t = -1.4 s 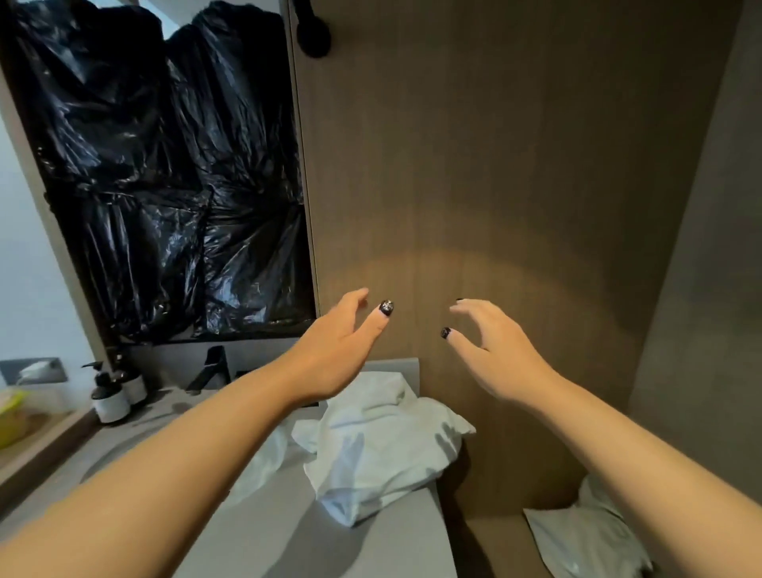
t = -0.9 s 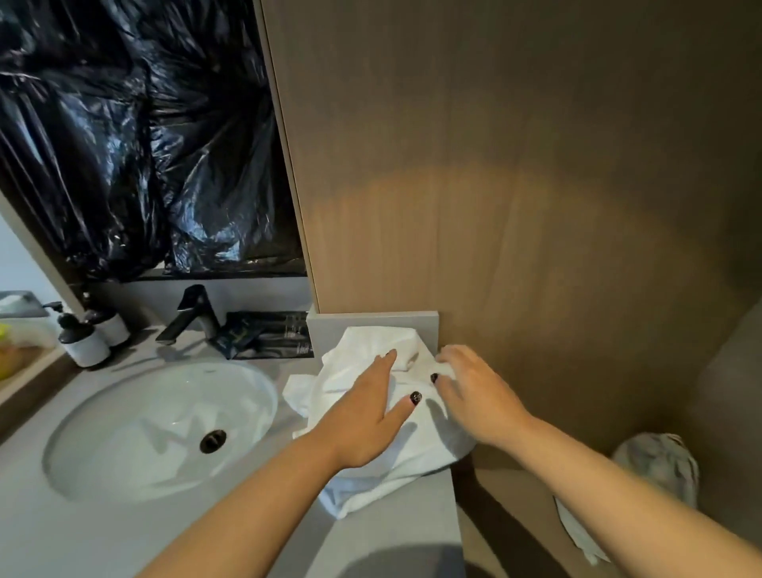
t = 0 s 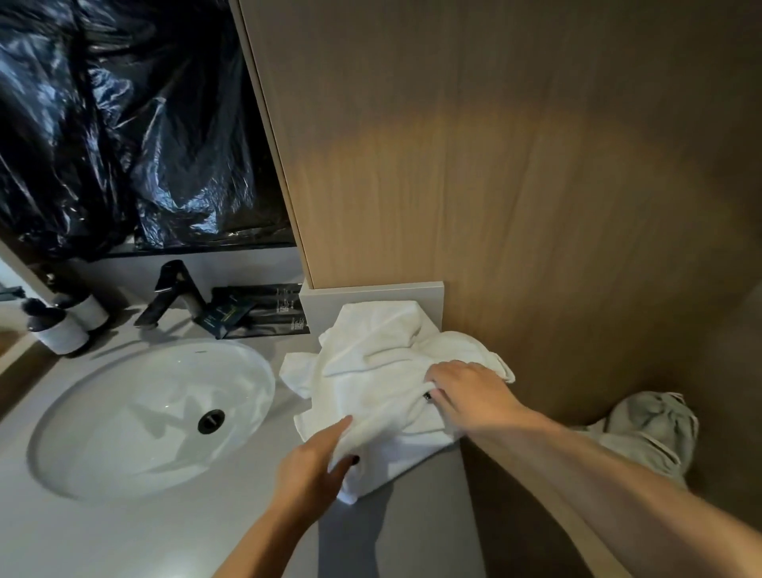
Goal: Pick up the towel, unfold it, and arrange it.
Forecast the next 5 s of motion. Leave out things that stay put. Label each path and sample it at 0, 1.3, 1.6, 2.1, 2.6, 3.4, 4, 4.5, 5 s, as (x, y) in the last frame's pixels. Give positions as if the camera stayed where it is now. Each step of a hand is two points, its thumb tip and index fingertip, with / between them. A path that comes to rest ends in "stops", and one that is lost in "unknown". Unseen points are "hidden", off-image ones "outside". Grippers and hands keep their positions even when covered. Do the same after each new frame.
white towel: (393, 387) (279, 390) (304, 382) outside hidden hidden hidden outside hidden
left hand: (358, 455)/(351, 416) (216, 235)/(224, 265) (142, 196)/(160, 243) (206, 394)/(188, 425) unknown
right hand: (430, 391)/(431, 387) (313, 354)/(366, 353) (474, 353)/(459, 354) unknown

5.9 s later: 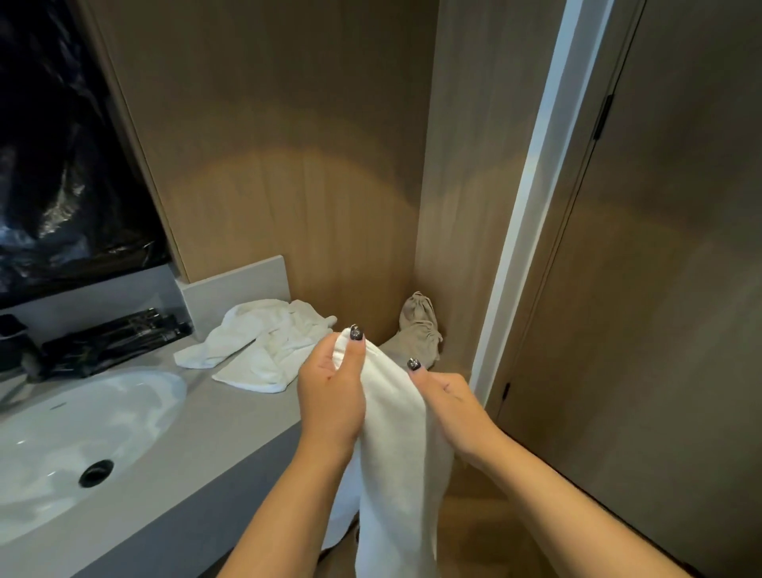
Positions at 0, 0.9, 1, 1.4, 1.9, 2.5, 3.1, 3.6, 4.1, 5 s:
white towel: (396, 459) (416, 452) (413, 452) (396, 463) (401, 452) (425, 486) (411, 483) (410, 491) (415, 488) (451, 524)
left hand: (354, 333)/(367, 346) (396, 358)/(408, 333) (408, 359)/(419, 357) (394, 345)/(381, 374) (358, 359)/(361, 375) (422, 353)/(439, 349) (392, 365)/(383, 399) (374, 381)/(362, 407) (354, 386)/(340, 414) (406, 430)/(404, 440)
right hand: (406, 367)/(415, 416) (399, 298)/(440, 334) (396, 298)/(438, 337) (406, 331)/(440, 373) (420, 322)/(462, 353) (416, 303)/(437, 354) (426, 365)/(455, 382) (434, 394)/(476, 396) (466, 395)/(494, 394) (425, 442)/(455, 435)

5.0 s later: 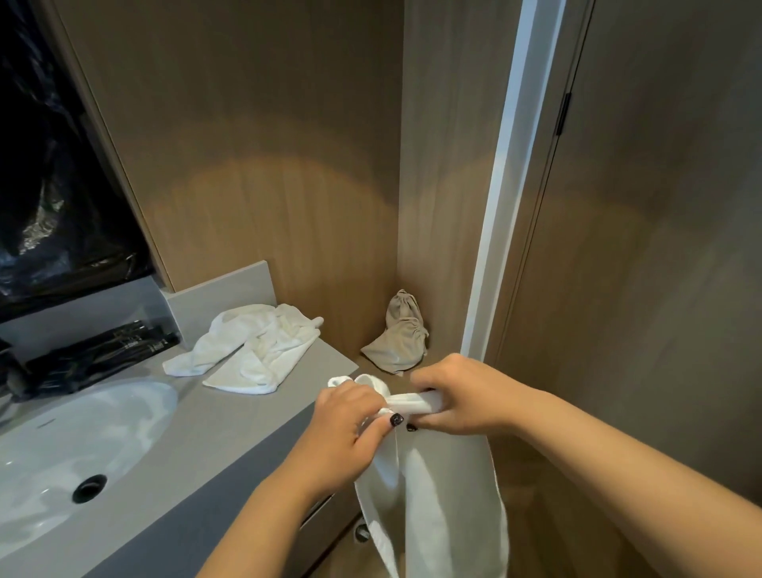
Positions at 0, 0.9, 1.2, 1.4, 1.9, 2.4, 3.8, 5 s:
white towel: (435, 489) (415, 470) (393, 474) (375, 485) (367, 458) (369, 437) (380, 379) (458, 353)
left hand: (390, 409)/(389, 419) (337, 360)/(349, 371) (352, 357)/(364, 366) (360, 368)/(379, 375) (349, 347)/(371, 358) (343, 336)/(365, 343) (354, 324)/(354, 328) (465, 309)/(464, 298)
right hand: (408, 419)/(434, 408) (425, 367)/(418, 363) (401, 409)/(396, 373) (403, 403)/(390, 401) (369, 361)/(374, 360) (354, 344)/(352, 335) (394, 249)/(401, 257) (456, 229)/(445, 235)

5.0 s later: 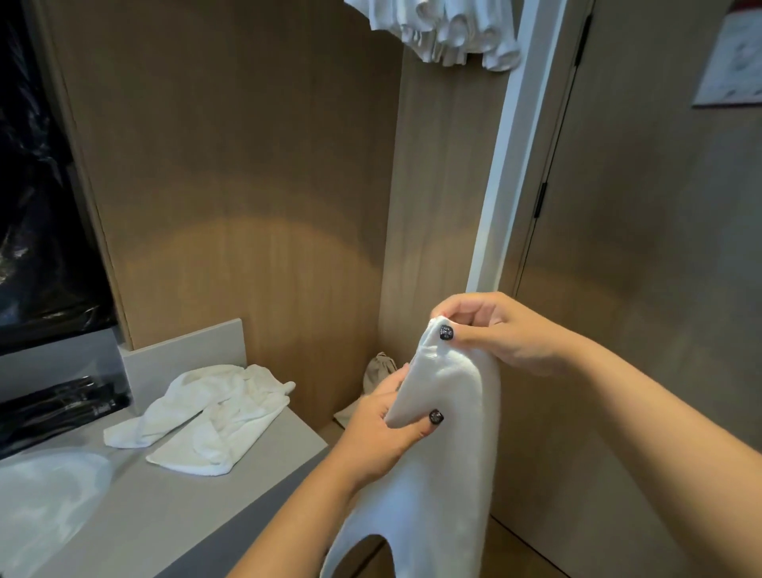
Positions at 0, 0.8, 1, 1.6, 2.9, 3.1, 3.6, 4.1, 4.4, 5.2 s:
white towel: (435, 465) (536, 472) (543, 465) (565, 466) (356, 476) (305, 485) (201, 448) (208, 469) (219, 476) (219, 476)
left hand: (444, 410)/(444, 394) (514, 461)/(503, 460) (485, 448)/(454, 459) (473, 464)/(432, 461) (204, 468)/(207, 467) (163, 476)/(136, 468) (73, 416)/(46, 423) (92, 438)/(80, 426) (184, 433)/(176, 411) (168, 481)/(156, 460)
right hand: (437, 326)/(426, 329) (599, 315)/(595, 318) (614, 308)/(611, 311) (627, 299)/(624, 305) (477, 348)/(473, 347) (436, 355)/(432, 361) (328, 332)/(323, 332) (268, 378)/(283, 359) (196, 432)/(194, 415) (190, 484)/(197, 457)

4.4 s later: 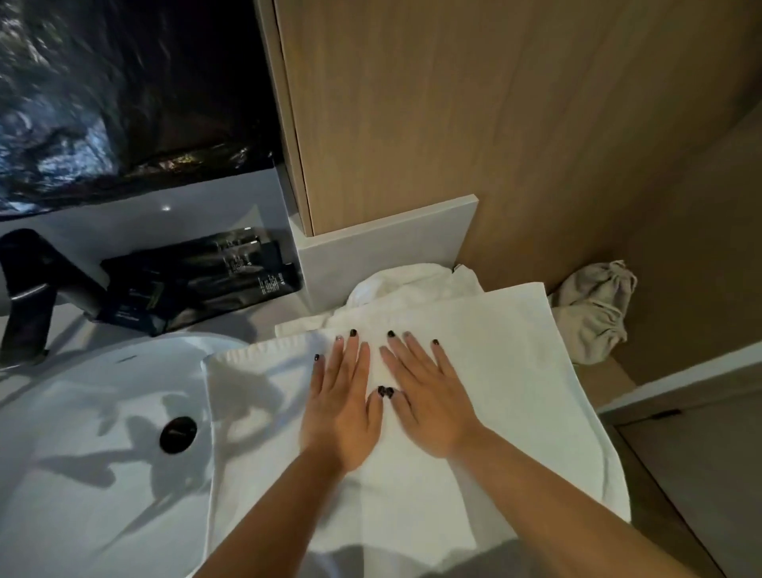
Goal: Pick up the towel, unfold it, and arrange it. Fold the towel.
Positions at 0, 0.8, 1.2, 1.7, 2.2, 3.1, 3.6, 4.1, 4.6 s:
white towel: (417, 447) (417, 447) (417, 447) (417, 447) (409, 458) (406, 457) (402, 452) (408, 457) (408, 426)
left hand: (375, 384)/(362, 339) (359, 466)/(339, 412) (302, 510)/(285, 456) outside outside outside outside outside outside
right hand: (392, 388)/(385, 348) (387, 480)/(392, 426) (400, 465)/(409, 408) outside/(364, 568) outside outside outside (691, 573)/(670, 559) (701, 540)/(686, 511)

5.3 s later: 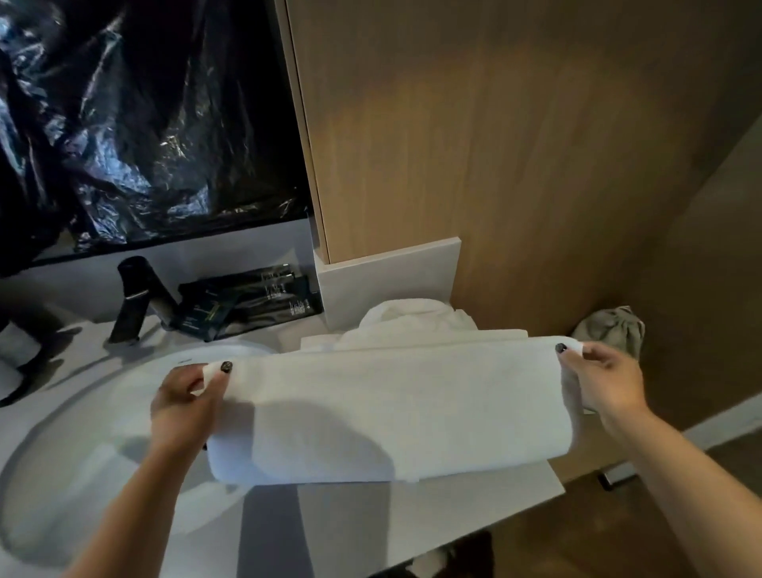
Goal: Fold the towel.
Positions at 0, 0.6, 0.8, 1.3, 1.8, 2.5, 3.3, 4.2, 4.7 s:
white towel: (393, 409) (390, 409) (393, 409) (388, 387) (401, 352) (396, 352) (518, 186) (722, 221) (593, 267)
left hand: (224, 367)/(219, 380) (254, 357)/(258, 371) (264, 364)/(270, 371) (237, 332)/(245, 333) (171, 321)/(191, 343) (155, 309)/(186, 326) outside unknown
right hand: (561, 350)/(563, 355) (524, 342)/(524, 350) (509, 347)/(513, 354) (546, 311)/(549, 333) (631, 287)/(633, 318) (632, 267)/(626, 293) outside unknown

